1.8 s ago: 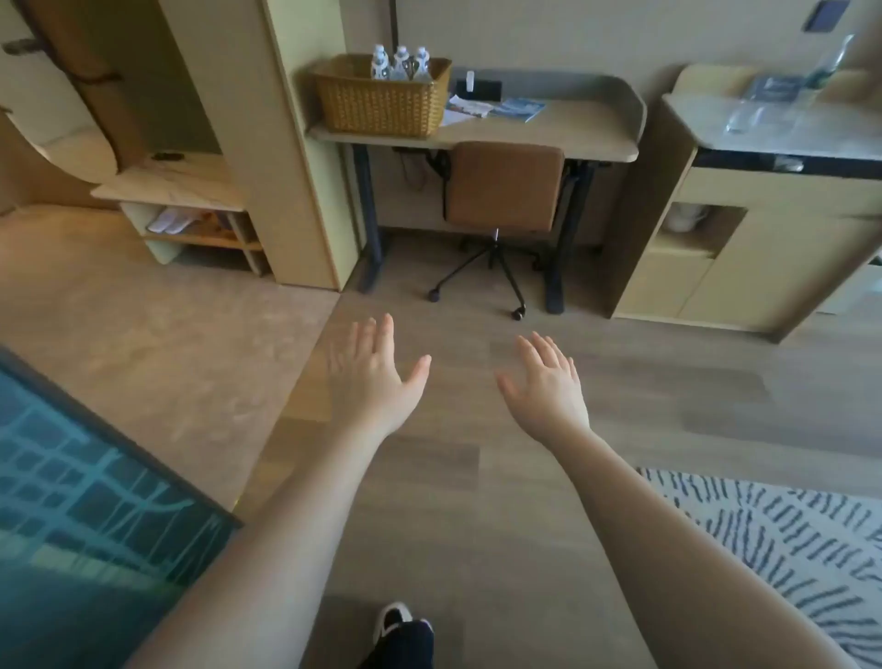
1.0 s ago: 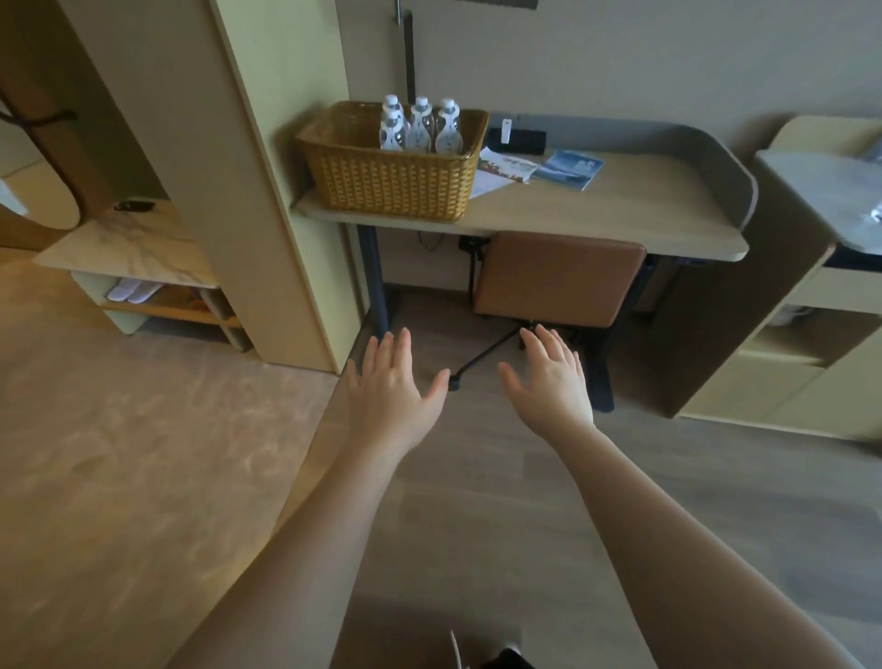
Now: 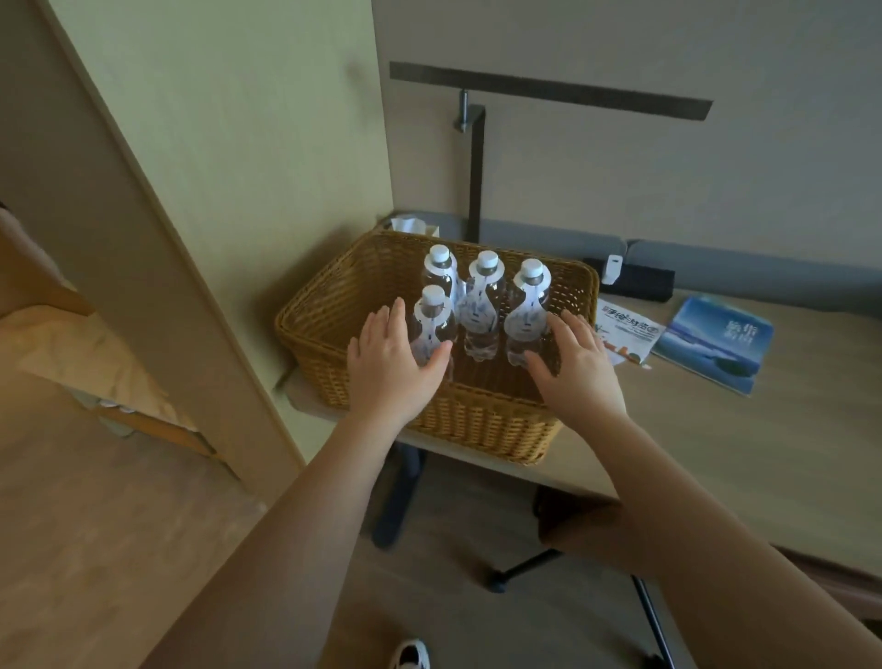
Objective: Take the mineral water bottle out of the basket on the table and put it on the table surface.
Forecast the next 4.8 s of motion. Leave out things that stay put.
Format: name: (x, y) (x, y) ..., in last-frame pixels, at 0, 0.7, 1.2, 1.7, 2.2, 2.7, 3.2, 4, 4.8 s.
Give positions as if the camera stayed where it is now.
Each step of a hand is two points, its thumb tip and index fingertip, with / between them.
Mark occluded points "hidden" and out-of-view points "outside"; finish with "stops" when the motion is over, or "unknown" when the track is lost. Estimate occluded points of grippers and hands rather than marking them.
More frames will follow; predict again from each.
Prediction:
mineral water bottle: (433, 331) (434, 338) (432, 335) (475, 263) (773, 213) outside outside outside outside
mineral water bottle: (526, 313) (526, 313) (520, 303) (558, 260) outside outside outside outside outside
white paper bottle neck tag: (427, 335) (434, 322) (432, 320) (473, 251) (779, 220) outside outside outside outside
white paper bottle neck tag: (526, 313) (526, 313) (525, 311) (575, 283) outside outside outside hidden hidden
left hand: (446, 339)/(396, 293) (455, 330)/(425, 309) (452, 334)/(431, 313) (500, 256)/(481, 237) (827, 197)/(765, 182) outside outside (869, 296)/(810, 245) (458, 260)/(428, 217)
right hand: (527, 349)/(552, 308) (516, 294)/(562, 263) (507, 300)/(540, 276) (561, 251)/(597, 235) outside outside outside outside (473, 269)/(519, 241)

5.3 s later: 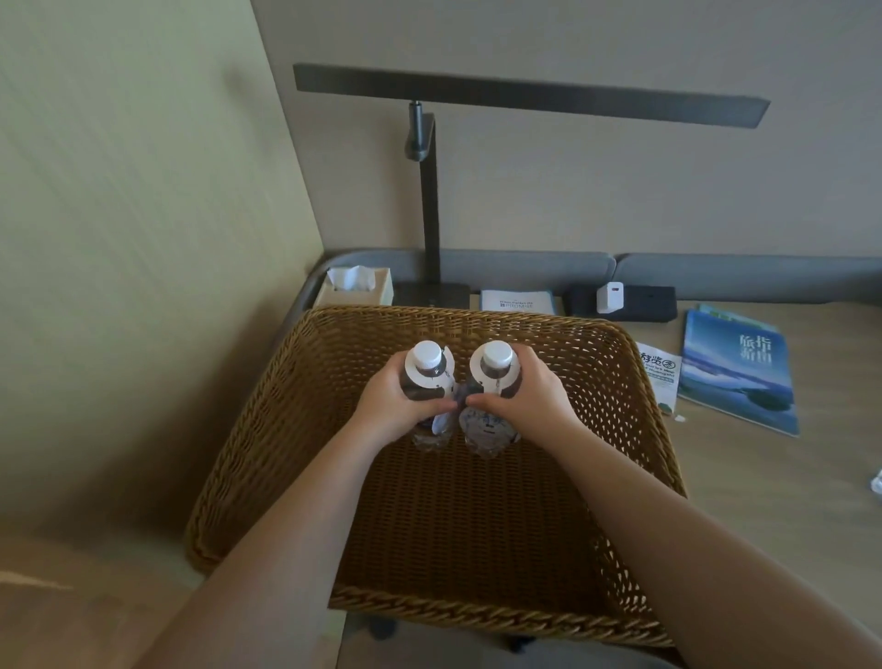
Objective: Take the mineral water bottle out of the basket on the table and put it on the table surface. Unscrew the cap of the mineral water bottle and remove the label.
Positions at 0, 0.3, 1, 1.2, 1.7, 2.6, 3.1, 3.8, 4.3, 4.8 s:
mineral water bottle: (430, 396) (429, 395) (649, 279) (841, 323) outside outside outside outside outside outside
mineral water bottle: (491, 397) (496, 397) (855, 285) outside outside outside outside stops
white paper bottle neck tag: (445, 393) (445, 396) (703, 279) outside outside outside outside outside outside outside
white paper bottle neck tag: (488, 407) (493, 403) outside outside outside outside outside stops
left hand: (457, 402)/(426, 352) (456, 399)/(428, 355) (713, 275)/(669, 216) outside/(854, 270) outside outside outside outside outside outside
right hand: (465, 397)/(498, 348) (473, 394)/(498, 354) (867, 248)/outside outside outside outside outside outside outside outside

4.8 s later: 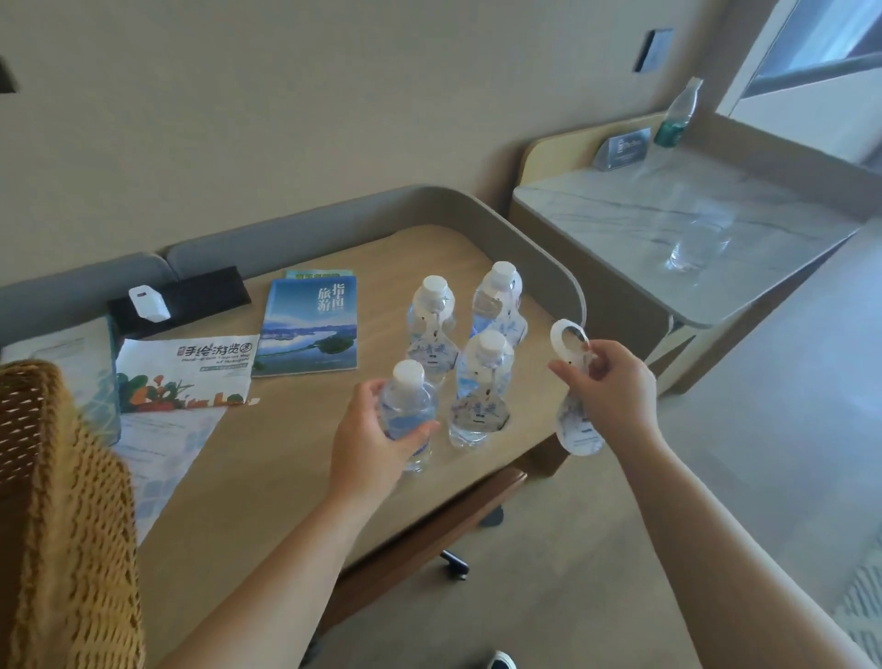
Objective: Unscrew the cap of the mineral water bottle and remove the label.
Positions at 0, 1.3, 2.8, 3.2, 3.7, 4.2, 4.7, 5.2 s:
mineral water bottle: (431, 327) (431, 327) (431, 327) (431, 327) (431, 327) (431, 327) (431, 327) (412, 313)
mineral water bottle: (408, 417) (422, 382) stops
mineral water bottle: (480, 388) (480, 388) (502, 385) (503, 379) (510, 375) (501, 380) stops
white paper bottle neck tag: (576, 400) (570, 372) (570, 372) (570, 372) (570, 372) hidden hidden hidden
white paper bottle neck tag: (481, 396) (502, 381) (525, 342) (570, 365) (561, 368) (565, 383) stops
white paper bottle neck tag: (433, 342) (433, 342) (433, 342) (433, 342) (433, 342) (433, 342) (433, 342) (433, 309)
left hand: (436, 422)/(396, 386) (449, 396)/(402, 363) (523, 380)/(484, 343) (521, 381)/(484, 346) (531, 376)/(499, 340) (526, 361)/(492, 327) (407, 332)/(396, 297) (425, 330)/(414, 291)
right hand: (550, 358)/(576, 346) (472, 354)/(485, 328) (502, 351)/(502, 303) (547, 344)/(560, 322) (532, 347)/(543, 321) (543, 309)/(545, 286) (442, 297)/(432, 263) (414, 287)/(405, 263)

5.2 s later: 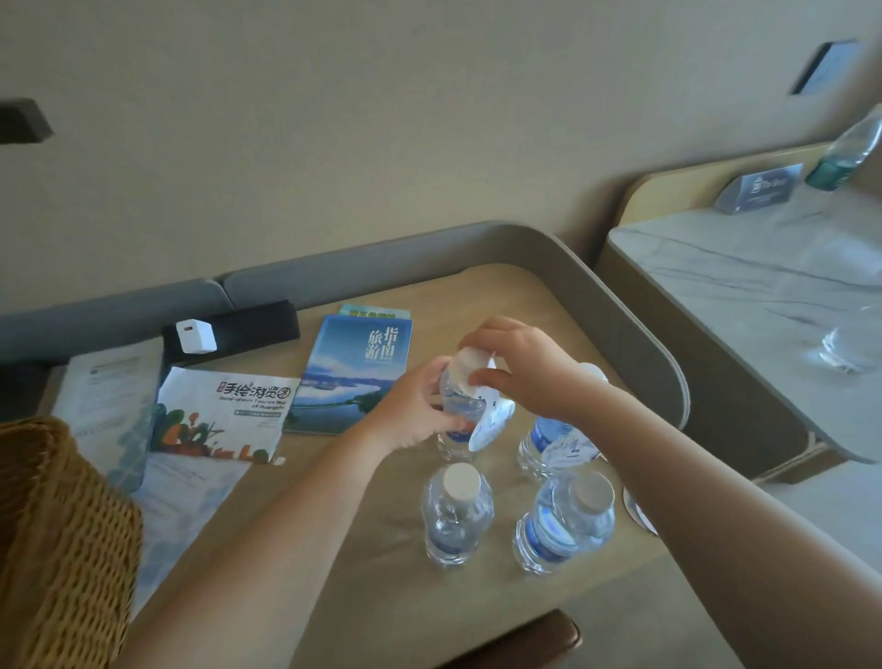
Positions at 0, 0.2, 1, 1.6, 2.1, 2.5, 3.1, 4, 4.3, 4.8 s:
mineral water bottle: (462, 404) (454, 394) (456, 398) (453, 388) stops
mineral water bottle: (555, 435) (555, 435) (555, 435) (555, 435) (580, 416) (579, 417) (567, 410) stops
white paper bottle neck tag: (487, 411) (474, 400) (464, 360) (805, 321) (696, 481) (701, 496) (701, 496) (701, 496) (701, 496) hidden
white paper bottle neck tag: (571, 446) (571, 446) (571, 446) (571, 446) (571, 446) (571, 446) (578, 423) (631, 391) (665, 474) (654, 479)
left hand: (475, 428)/(469, 373) (473, 412)/(456, 363) (473, 413)/(455, 365) (607, 396)/(598, 332) (570, 433)/(572, 381) (563, 436)/(587, 372) (577, 427)/(559, 382) (581, 428)/(558, 377) (576, 429)/(557, 381) (573, 433)/(552, 348)
right hand: (466, 382)/(460, 347) (444, 400)/(441, 326) (461, 354)/(460, 306) (691, 308)/(719, 237) (619, 443)/(628, 409) (615, 434)/(632, 386) (550, 393)/(573, 345) (602, 372)/(622, 334) (634, 431)/(651, 410) (613, 440)/(637, 401)

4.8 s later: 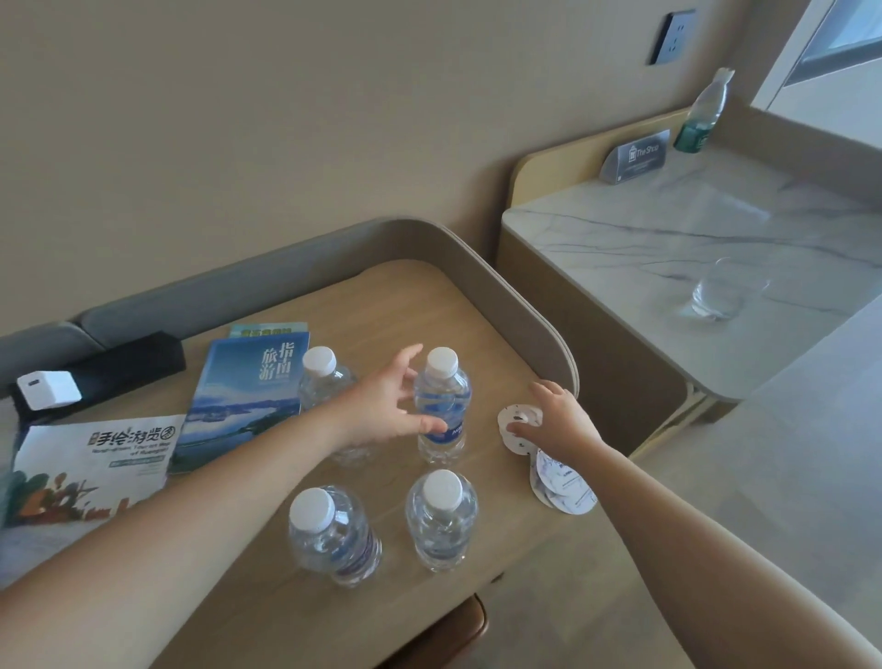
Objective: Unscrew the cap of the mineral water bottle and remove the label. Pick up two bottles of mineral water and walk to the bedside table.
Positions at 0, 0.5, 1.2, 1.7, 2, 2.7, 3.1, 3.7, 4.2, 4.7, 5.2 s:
mineral water bottle: (335, 535) (335, 535) (334, 544) (413, 561) (583, 602) outside outside outside outside outside outside
mineral water bottle: (441, 519) (441, 519) (443, 529) (537, 560) (711, 638) outside outside outside outside outside outside
left hand: (446, 428)/(427, 344) (338, 434)/(338, 408) (370, 567)/(317, 505) (461, 596)/(405, 526) (671, 665)/(602, 544) outside outside outside outside outside outside
right hand: (507, 422)/(529, 380) (480, 486)/(475, 426) (405, 570)/(447, 476) (510, 584)/(578, 518) (693, 650)/(789, 609) outside outside outside outside outside outside

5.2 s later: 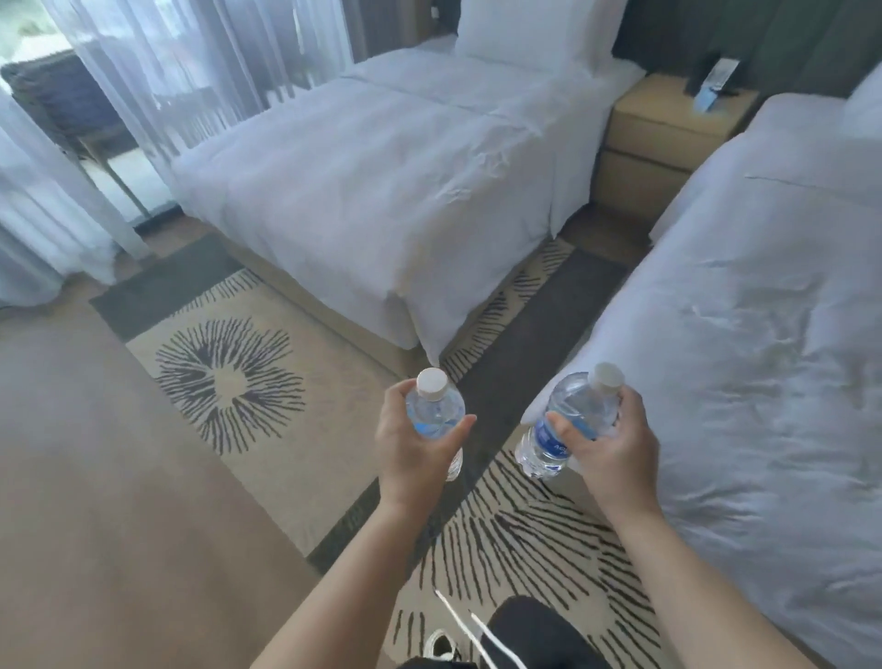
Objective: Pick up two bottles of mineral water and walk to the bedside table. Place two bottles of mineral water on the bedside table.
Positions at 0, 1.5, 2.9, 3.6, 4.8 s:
mineral water bottle: (436, 421) (587, 60) (665, 24) (663, 44) (664, 49)
mineral water bottle: (568, 421) (641, 70) (702, 24) (688, 52) (684, 53)
left hand: (473, 419)/(426, 388) (601, 68)/(590, 45) (674, 27)/(666, 18) (671, 47)/(663, 41) (672, 50)/(661, 45)
right hand: (545, 416)/(590, 388) (635, 64)/(663, 58) (695, 23)/(712, 19) (679, 54)/(694, 49) (674, 53)/(695, 51)

